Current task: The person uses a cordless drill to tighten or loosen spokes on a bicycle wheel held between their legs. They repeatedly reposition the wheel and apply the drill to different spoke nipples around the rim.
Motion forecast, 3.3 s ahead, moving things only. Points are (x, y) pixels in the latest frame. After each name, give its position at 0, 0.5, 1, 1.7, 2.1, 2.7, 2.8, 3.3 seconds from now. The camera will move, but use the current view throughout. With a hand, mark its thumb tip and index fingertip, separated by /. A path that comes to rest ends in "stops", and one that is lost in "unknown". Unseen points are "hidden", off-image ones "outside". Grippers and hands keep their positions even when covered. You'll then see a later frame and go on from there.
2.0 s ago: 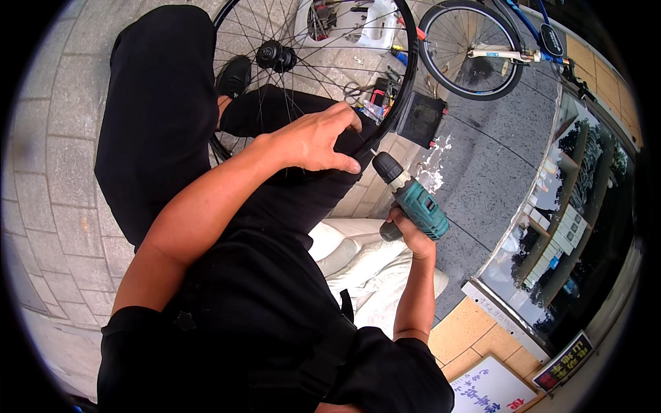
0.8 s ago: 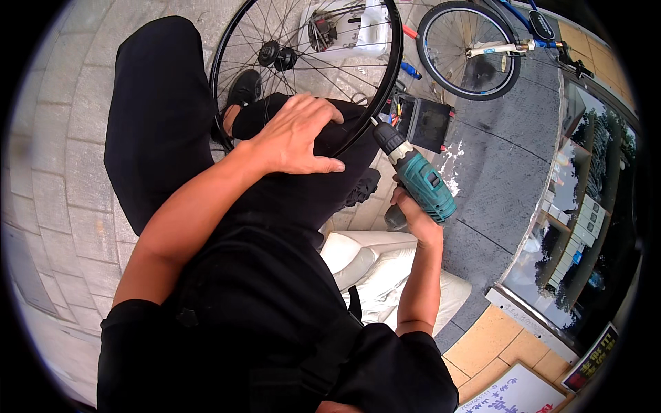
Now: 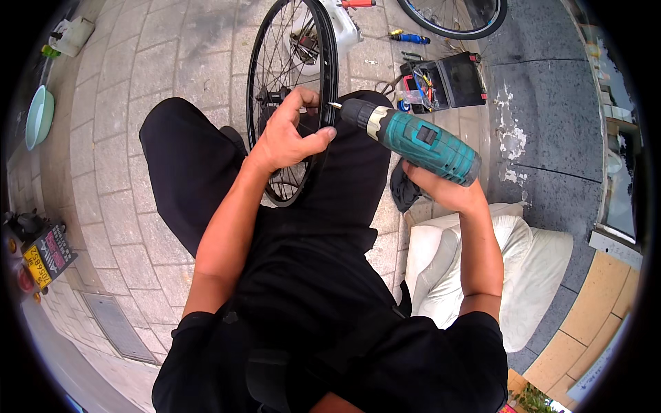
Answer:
teal cordless drill: (418, 140) (419, 154) (420, 144) (424, 141) (449, 129) (482, 141) (484, 141) (488, 141)
left hand: (327, 133)/(322, 105) (329, 136)/(326, 107) (331, 137)/(328, 108) (334, 139)/(329, 110) (352, 137)/(338, 110) (375, 142)/(359, 118) stops
right hand: (408, 169)/(405, 155) (429, 171)/(421, 131) (435, 157)/(425, 122) (438, 154)/(426, 118) (454, 149)/(446, 121) (467, 165)/(463, 153) stops

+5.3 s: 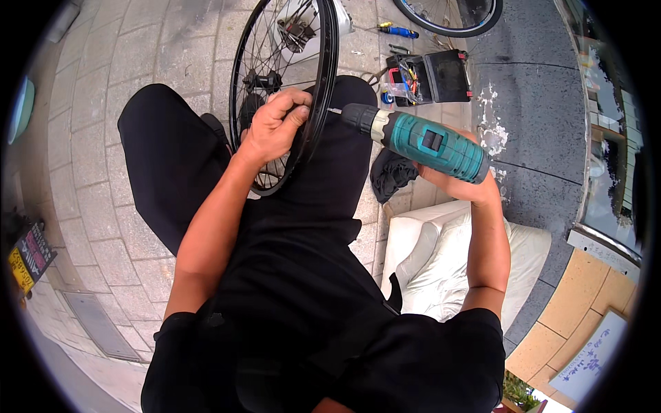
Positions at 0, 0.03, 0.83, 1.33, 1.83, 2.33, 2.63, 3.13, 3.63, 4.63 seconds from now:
teal cordless drill: (423, 140) (421, 143) (407, 147) (403, 156) (402, 161) (409, 160) (409, 171) (403, 173) (402, 171) (392, 160)
black spoked bicycle wheel without tire: (282, 83) (282, 82) (286, 83) (285, 84) (286, 85) (288, 83) (290, 82) (294, 84) (292, 85) (300, 80)
left hand: (306, 111)/(310, 106) (306, 111)/(310, 106) (305, 113)/(310, 107) (308, 114)/(311, 109) (309, 115)/(313, 108) (321, 119)/(324, 115) (322, 118)/(325, 115) (321, 117)/(322, 113) (314, 117)/(316, 113) (311, 110)/(317, 110)
right hand: (422, 165)/(420, 147) (419, 167)/(416, 147) (405, 175)/(406, 156) (405, 178)/(412, 157) (413, 179)/(407, 148) (430, 171)/(422, 135) (419, 186)/(415, 157) (410, 189)/(410, 163) (402, 193)/(409, 174) (387, 188)/(385, 171)

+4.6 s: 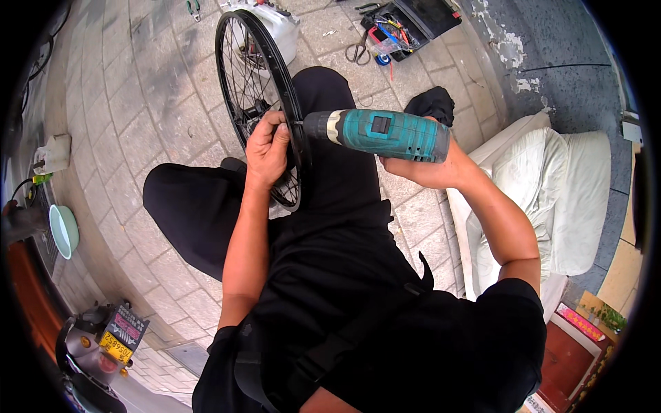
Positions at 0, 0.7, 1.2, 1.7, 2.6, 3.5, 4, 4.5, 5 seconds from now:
teal cordless drill: (381, 133) (380, 158) (389, 146) (413, 123) (423, 110) (424, 106) (421, 105) (417, 104) (393, 84)
left hand: (287, 124)/(293, 121) (291, 121)/(296, 116) (309, 118)/(310, 113) (325, 111)/(328, 106) (326, 111)/(327, 107) (324, 113)/(325, 107) (321, 112)/(322, 106) (316, 110)/(318, 104) (300, 119)/(299, 113)
right hand: (388, 165)/(380, 148) (360, 186)/(358, 174) (369, 161)/(365, 170) (407, 141)/(406, 151) (420, 136)/(422, 146) (422, 135)/(424, 142) (419, 135)/(420, 141) (413, 135)/(409, 137) (391, 121)/(383, 107)

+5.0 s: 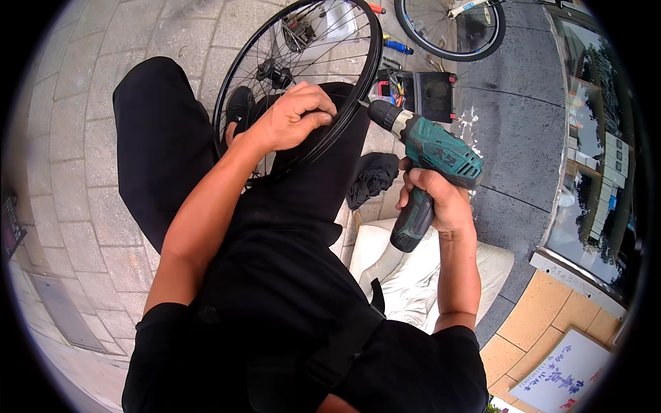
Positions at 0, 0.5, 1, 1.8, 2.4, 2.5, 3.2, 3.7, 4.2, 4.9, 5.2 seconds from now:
teal cordless drill: (430, 153) (402, 183) (389, 189) (388, 193) (396, 189) (398, 189) (430, 195) stops
left hand: (325, 120)/(330, 115) (312, 114)/(314, 112) (316, 117)/(315, 115) (320, 119)/(319, 117) (325, 121)/(327, 120) (328, 122)/(332, 120) (336, 121)/(340, 120) stops
right hand: (415, 176)/(406, 161) (393, 208)/(396, 194) (395, 208)/(395, 180) (411, 196)/(408, 167) (415, 193)/(414, 164) (419, 195)/(417, 167) (425, 201)/(426, 183) (426, 208)/(433, 192) stops

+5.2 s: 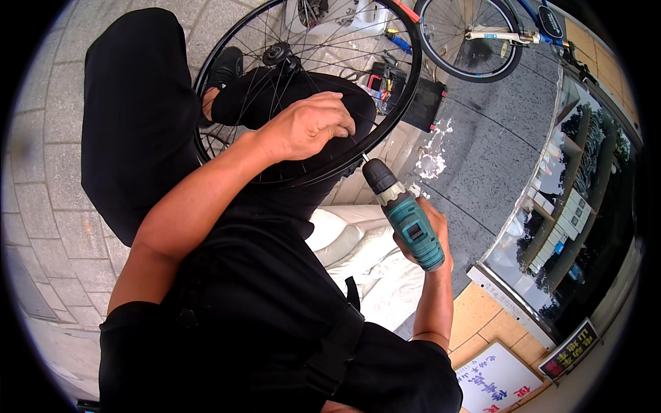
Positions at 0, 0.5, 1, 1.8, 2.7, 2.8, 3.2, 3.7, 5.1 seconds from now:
teal cordless drill: (409, 220) (402, 215) (404, 194) (385, 207) (374, 218) (373, 220) (378, 227) (393, 224) (402, 221)
black spoked bicycle wheel without tire: (301, 73) (300, 72) (300, 73) (307, 81) (313, 84) (314, 83) (308, 80) (308, 74) (307, 74)
left hand: (339, 129)/(346, 131) (339, 130)/(350, 123) (320, 132)/(331, 122) (312, 118)/(323, 113) (319, 125)/(325, 122) (321, 127)/(329, 124) (332, 135)/(341, 136) (336, 140)/(345, 141) (336, 140)/(346, 142)
right hand: (398, 228)/(411, 221) (395, 220)/(404, 205) (396, 207)/(406, 198) (380, 225)/(392, 210) (387, 229)/(393, 204) (390, 230)/(396, 205) (388, 236)/(395, 212) (390, 230)/(395, 218) (395, 230)/(397, 224)

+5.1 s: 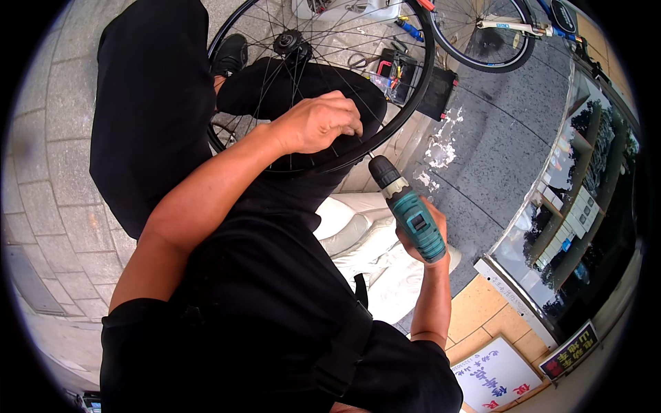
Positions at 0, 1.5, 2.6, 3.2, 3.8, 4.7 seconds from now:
teal cordless drill: (411, 214) (407, 187) (420, 187) (418, 196) (419, 195) (429, 199)
left hand: (344, 129)/(355, 132) (322, 128)/(329, 125) (329, 108)/(336, 101) (336, 108)/(339, 102) (338, 111)/(341, 105) (345, 115)/(349, 108)
right hand: (403, 223)/(406, 217) (396, 204)/(406, 193) (406, 208)/(412, 194) (401, 220)/(397, 191) (405, 216)/(397, 188) (408, 222)/(405, 196)

